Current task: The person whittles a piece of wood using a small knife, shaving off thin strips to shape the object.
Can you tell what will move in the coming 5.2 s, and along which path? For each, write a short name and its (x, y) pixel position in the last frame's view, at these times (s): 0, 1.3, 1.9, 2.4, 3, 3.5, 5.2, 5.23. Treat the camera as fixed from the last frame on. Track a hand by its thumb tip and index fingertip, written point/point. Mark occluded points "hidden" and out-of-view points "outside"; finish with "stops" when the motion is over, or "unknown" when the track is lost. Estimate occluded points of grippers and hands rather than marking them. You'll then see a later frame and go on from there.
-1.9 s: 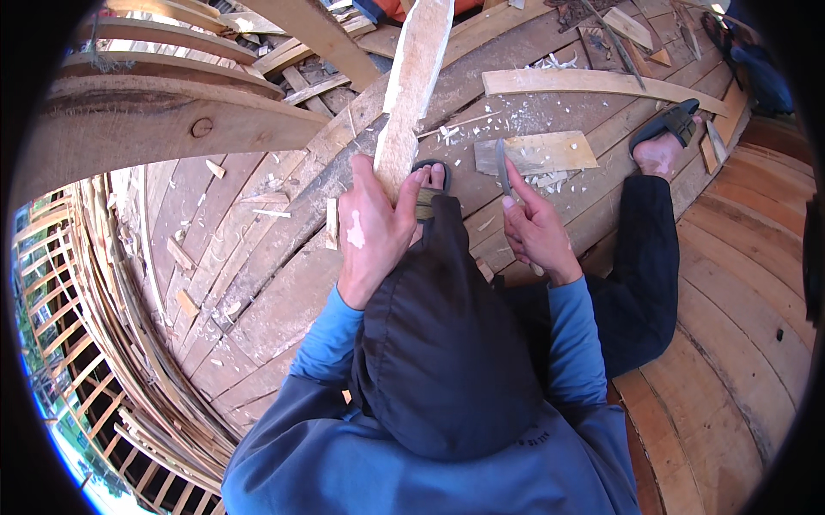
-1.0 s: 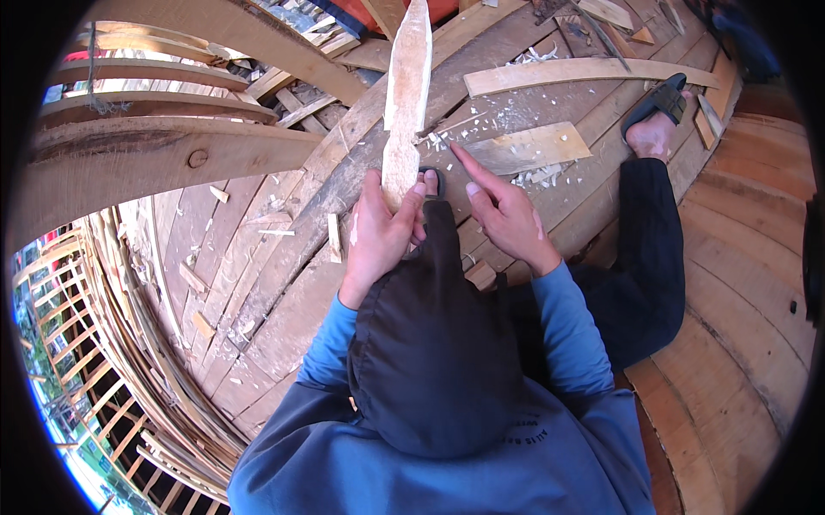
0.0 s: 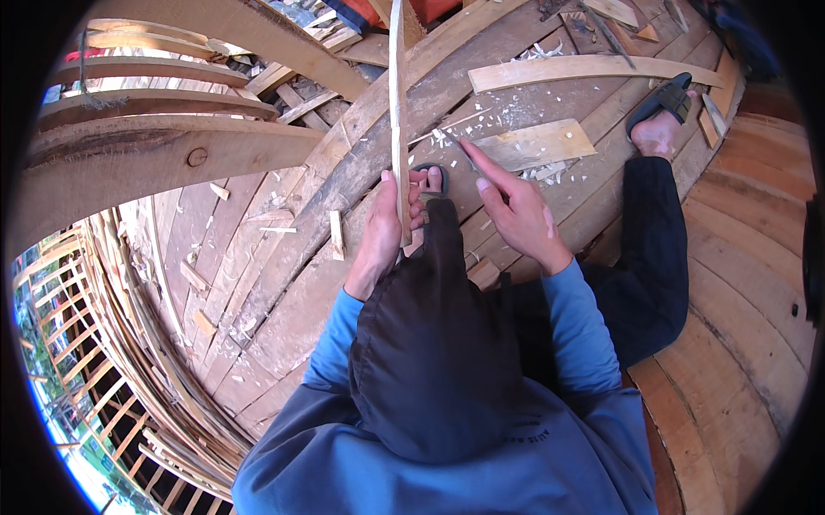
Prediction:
pale pointed wooden slat: (398, 122) (396, 171) (396, 172) (396, 171) (400, 171) (405, 173) (398, 170) (398, 168)
small carving knife: (482, 173) (435, 170) (428, 179) (425, 178) (428, 174) (418, 175) stops
left hand: (397, 173)/(419, 178) (437, 196)/(433, 202) (438, 210)/(430, 212) (436, 207)/(426, 212) (439, 206)/(434, 210) stops
right hand: (484, 183)/(466, 143) (454, 174)/(426, 161) (452, 180)/(424, 171) (445, 180)/(421, 173) (441, 174)/(424, 168) (425, 178)/(434, 172) (440, 195)/(428, 175) (441, 195)/(427, 175)

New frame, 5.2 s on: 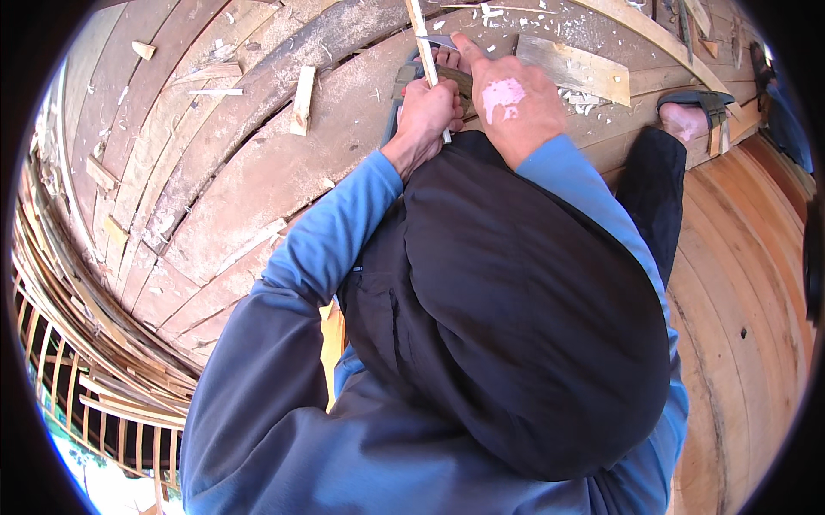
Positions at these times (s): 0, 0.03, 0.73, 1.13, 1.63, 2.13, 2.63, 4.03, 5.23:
right hand: (485, 80)/(470, 51) (485, 80)/(468, 50) (487, 72)/(466, 39) (492, 65)/(473, 51) (485, 59)/(469, 40) (478, 62)/(468, 44) (473, 55)/(468, 46) (480, 49)/(489, 55) (478, 67)/(460, 41)

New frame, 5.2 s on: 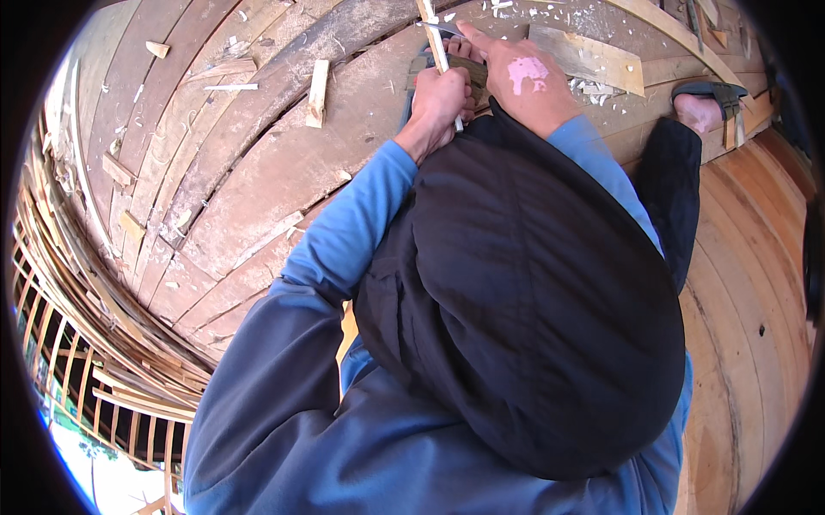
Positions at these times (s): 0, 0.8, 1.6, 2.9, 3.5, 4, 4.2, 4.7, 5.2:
pale pointed wooden slat: (429, 21) (431, 25) (435, 27) outside outside outside outside (441, 6) (438, 21)
small carving knife: (469, 39) (472, 35) (484, 54) (569, 94) (562, 90) (556, 87) (552, 85) (516, 43) (488, 35)
left hand: (465, 78)/(463, 80) (462, 82)/(459, 84) (486, 71)/(476, 75) (484, 38)/(446, 36) (480, 36)/(442, 41) (479, 36)/(443, 37) (478, 36)/(443, 39) (470, 70)/(462, 69) (476, 76)/(464, 78)
right hand: (487, 56)/(469, 31) (495, 40)/(476, 21) (497, 64)/(474, 33) (561, 99)/(570, 68) (555, 100)/(564, 68) (551, 97)/(555, 63) (547, 93)/(547, 58) (529, 55)/(506, 22) (510, 42)/(495, 34)

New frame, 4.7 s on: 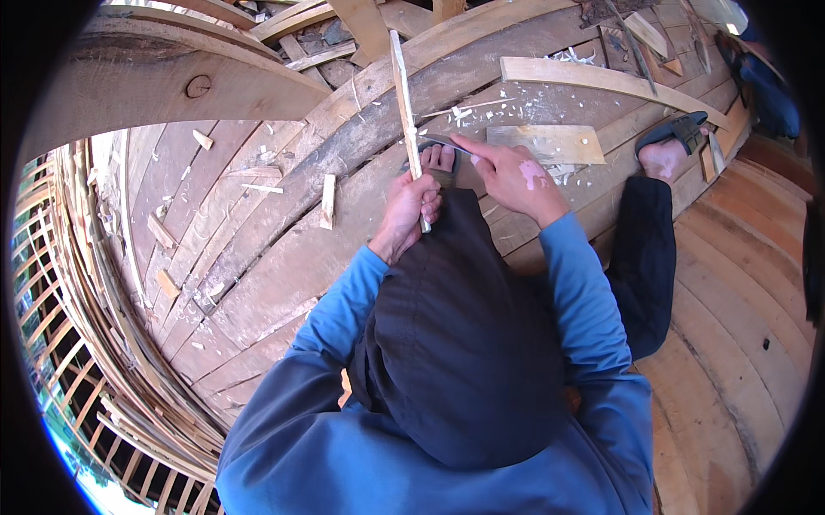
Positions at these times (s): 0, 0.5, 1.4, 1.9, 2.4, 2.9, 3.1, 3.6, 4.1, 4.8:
small carving knife: (467, 151) (446, 148) (437, 145) (437, 149) (434, 148) (447, 141) (460, 145) (455, 138) (457, 136) (451, 140)
left hand: (435, 179)/(429, 179) (444, 183)/(434, 186) (446, 187)/(438, 188) (446, 186)/(442, 188) (445, 184)/(441, 186) (440, 185)/(440, 189) (439, 188)/(441, 193) (444, 182)/(446, 192) stops
right hand: (478, 159)/(457, 134) (461, 151)/(453, 145) (447, 152)/(444, 142) (451, 158)/(446, 144) (457, 171)/(437, 141) (472, 150)/(435, 130) (482, 152)/(445, 130) (467, 140)/(443, 133) (470, 137)/(444, 131) (469, 143)/(467, 133)

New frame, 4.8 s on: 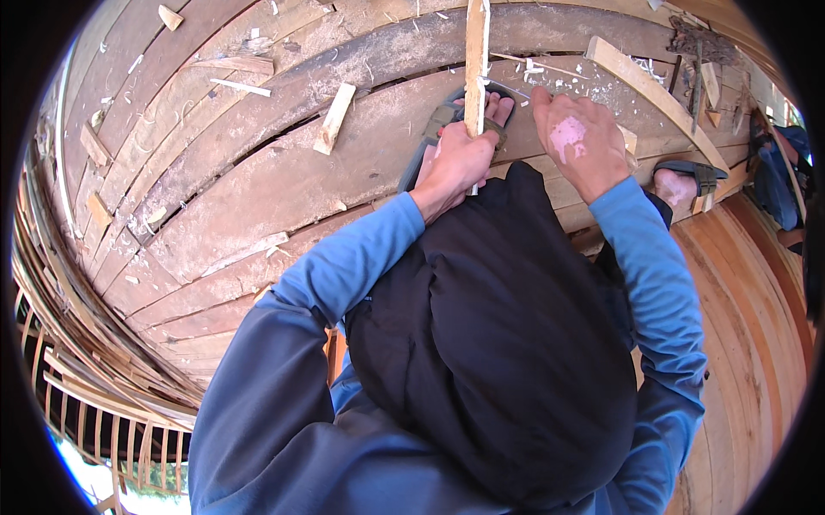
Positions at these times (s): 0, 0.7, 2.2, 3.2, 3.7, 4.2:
pale pointed wooden slat: (476, 75) (472, 74) (402, 66) (395, 64) (395, 62) (405, 49)
small carving knife: (528, 100) (523, 100) (456, 93) (443, 104) (445, 94) (479, 126)
left hand: (494, 136)/(492, 145) (481, 133)/(481, 142) (374, 130)/(363, 124) (362, 128)/(350, 135) (356, 123)/(343, 132) (391, 126)/(351, 134)
right hand: (549, 114)/(550, 102) (536, 109)/(543, 106) (464, 109)/(480, 108) (448, 107)/(460, 112) (444, 108)/(467, 111) (471, 140)/(490, 148)

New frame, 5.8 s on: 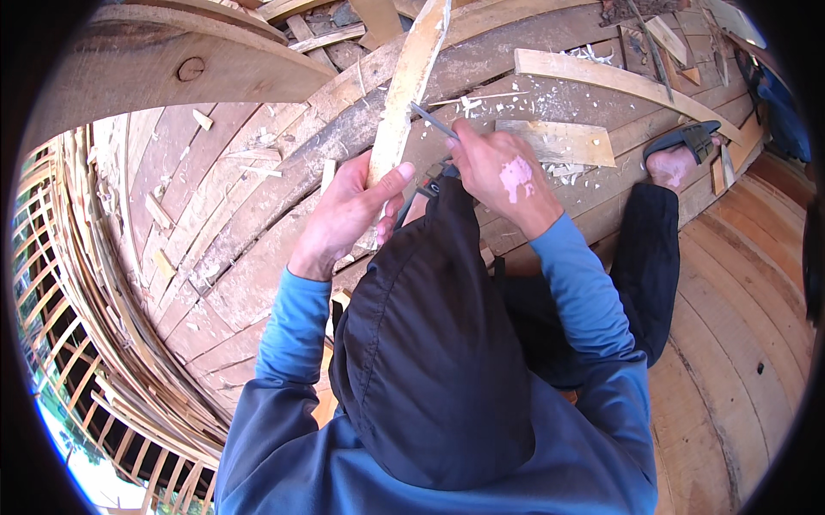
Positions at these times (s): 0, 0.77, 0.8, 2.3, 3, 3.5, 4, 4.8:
pale pointed wooden slat: (404, 97) (408, 106) (409, 105) (380, 117) (381, 115) stops
small carving knife: (450, 133) (496, 137) (502, 135) (405, 135) (402, 147) (405, 128) (404, 131) (405, 141)
left hand: (413, 166)/(402, 180) (410, 178)/(411, 152) (408, 175)/(409, 152) (344, 151)/(334, 142) (350, 147)/(332, 145) (348, 134)/(327, 132) (347, 132)/(324, 133) (344, 141)/(325, 139)
right hand: (455, 145)/(464, 137) (481, 141)/(489, 151) (488, 136)/(496, 147) (421, 148)/(426, 149) (399, 154)/(428, 169) (413, 141)/(427, 145) (409, 135)/(428, 143) (400, 146)/(421, 161)

